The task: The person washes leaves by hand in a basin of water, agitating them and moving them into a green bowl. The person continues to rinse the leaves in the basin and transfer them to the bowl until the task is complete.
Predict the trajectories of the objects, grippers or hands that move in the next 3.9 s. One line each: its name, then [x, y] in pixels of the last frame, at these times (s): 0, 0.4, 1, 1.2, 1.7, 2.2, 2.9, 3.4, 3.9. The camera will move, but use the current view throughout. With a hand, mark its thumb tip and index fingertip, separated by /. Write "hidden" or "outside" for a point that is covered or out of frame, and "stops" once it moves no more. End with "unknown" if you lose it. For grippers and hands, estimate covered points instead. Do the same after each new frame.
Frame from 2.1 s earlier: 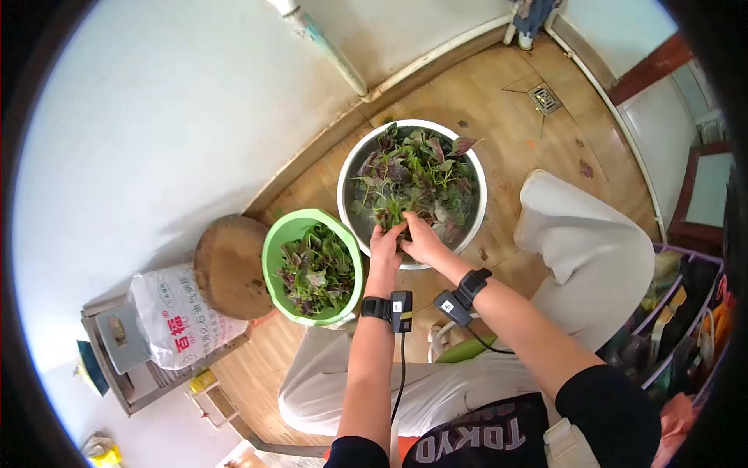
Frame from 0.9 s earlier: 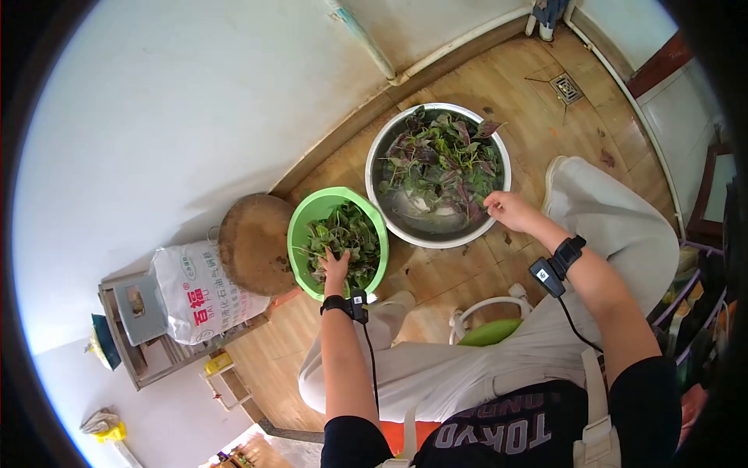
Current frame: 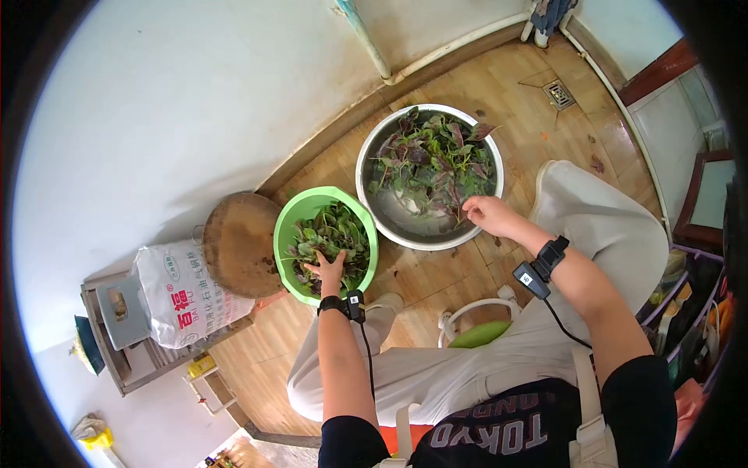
left hand: [344, 251]/[316, 251] [308, 259]/[301, 259] [415, 232]/[405, 221] [433, 255]/[420, 234] [435, 253]/[421, 231] unknown
right hand: [472, 213]/[468, 208] [481, 214]/[475, 208] [468, 213]/[464, 211] [448, 214]/[438, 208] [438, 228]/[427, 219] [459, 223]/[449, 204] [426, 214]/[415, 199] [452, 220]/[439, 215] [457, 207]/[446, 194]

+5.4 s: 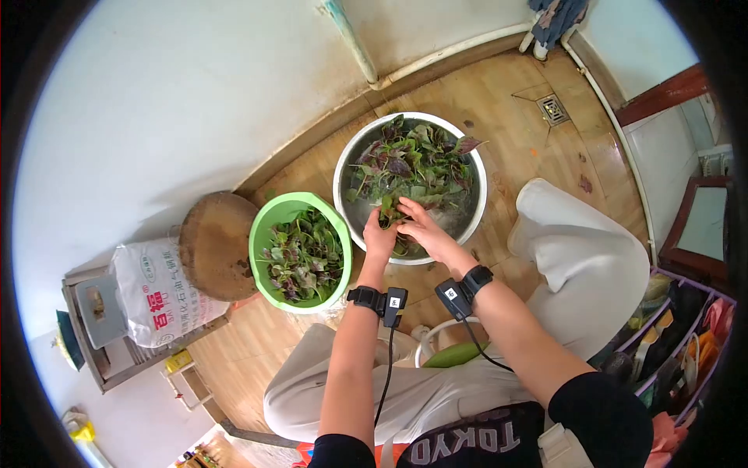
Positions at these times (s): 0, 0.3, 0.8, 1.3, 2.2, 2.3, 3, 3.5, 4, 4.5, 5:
bunch of green and purple leaves: [393, 214] [388, 212] [384, 226] [312, 224] [297, 257] [297, 257] [297, 257] hidden hidden hidden hidden
left hand: [399, 222]/[385, 206] [379, 223]/[368, 212] [375, 235]/[365, 223] [303, 233]/[288, 229] [321, 242]/[315, 232] [353, 239]/[352, 231] unknown
right hand: [404, 226]/[403, 200] [434, 231]/[436, 212] [440, 233]/[436, 221] [434, 233]/[432, 218] [444, 211]/[438, 202] [449, 206]/[441, 196] [416, 242]/[409, 235] [432, 234]/[422, 211] [370, 209]/[360, 185] [410, 232]/[398, 230] [414, 230]/[422, 206]

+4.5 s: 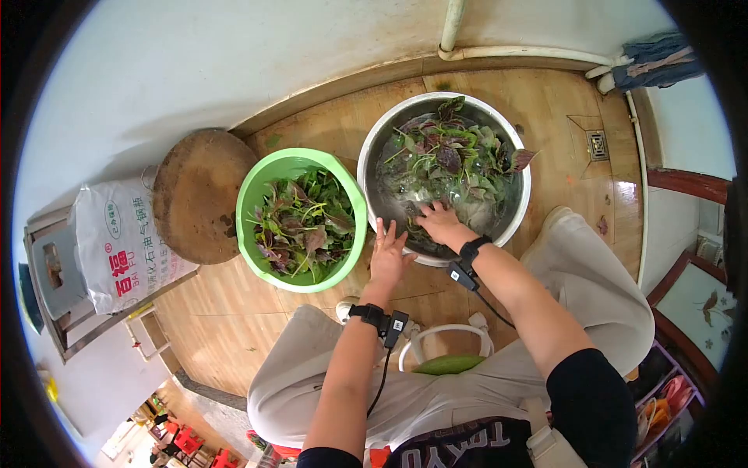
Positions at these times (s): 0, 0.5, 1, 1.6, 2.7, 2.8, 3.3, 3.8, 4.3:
left hand: [413, 257]/[405, 234] [413, 257]/[405, 232] [415, 257]/[404, 232] [417, 256]/[405, 231] [442, 241]/[444, 222] [428, 236]/[429, 215] [425, 240]/[428, 223] [425, 226]/[421, 209] [421, 231]/[419, 202]
right hand: [433, 229]/[420, 221] [443, 230]/[455, 204] [470, 228]/[454, 216] [482, 256]/[477, 245] [496, 187]/[494, 183] [491, 199]/[486, 192] [484, 217]/[475, 212] [462, 226]/[452, 212] [482, 221]/[475, 192]

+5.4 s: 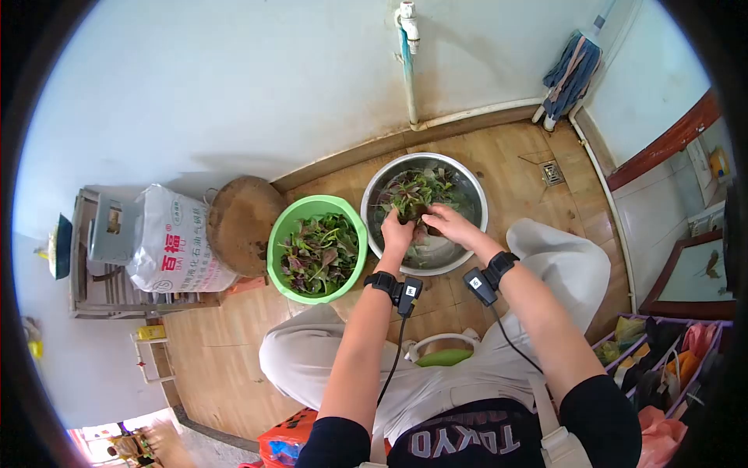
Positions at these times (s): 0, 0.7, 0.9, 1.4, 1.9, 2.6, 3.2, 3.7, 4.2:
bunch of green and purple leaves: [411, 205] [289, 236] [296, 238] [307, 227] [312, 218] hidden hidden hidden hidden
left hand: [413, 221]/[405, 209] [299, 237]/[285, 233] [298, 242]/[284, 236] [303, 244]/[298, 241] [392, 249]/[387, 244] [396, 254]/[394, 248] [404, 244]/[399, 230] [425, 258]/[420, 242] [412, 240]/[404, 235]
right hand: [426, 217]/[426, 209] [448, 230]/[449, 216] [451, 230]/[450, 217] [447, 226]/[445, 214] [456, 239]/[455, 234] [437, 259]/[431, 249] [448, 225]/[441, 210] [439, 259]/[433, 248] [443, 237]/[447, 223]

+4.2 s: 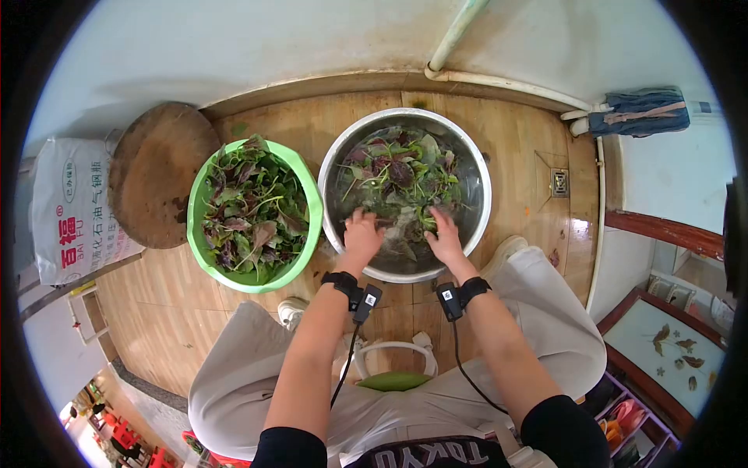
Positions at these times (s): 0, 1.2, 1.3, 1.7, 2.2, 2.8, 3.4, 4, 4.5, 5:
bunch of green and purple leaves: [403, 226] [406, 231] [407, 230] [405, 240] [407, 227] [408, 253] [315, 207] [259, 215] [259, 212] hidden
left hand: [383, 232]/[374, 219] [366, 231]/[366, 214] [367, 230]/[365, 207] [414, 228]/[392, 216] [404, 230]/[394, 215] [410, 256]/[402, 242] [316, 219]/[303, 198] [273, 247]/[252, 216] [253, 229]/[245, 219] [371, 268]/[368, 250]
right hand: [425, 236]/[433, 215] [438, 236]/[435, 222] [442, 232]/[443, 211] [407, 242]/[413, 216] [428, 245]/[426, 221] [430, 277]/[420, 257] [440, 276]/[436, 266] [436, 272]/[435, 262] [441, 267]/[439, 263] [442, 234]/[437, 224]

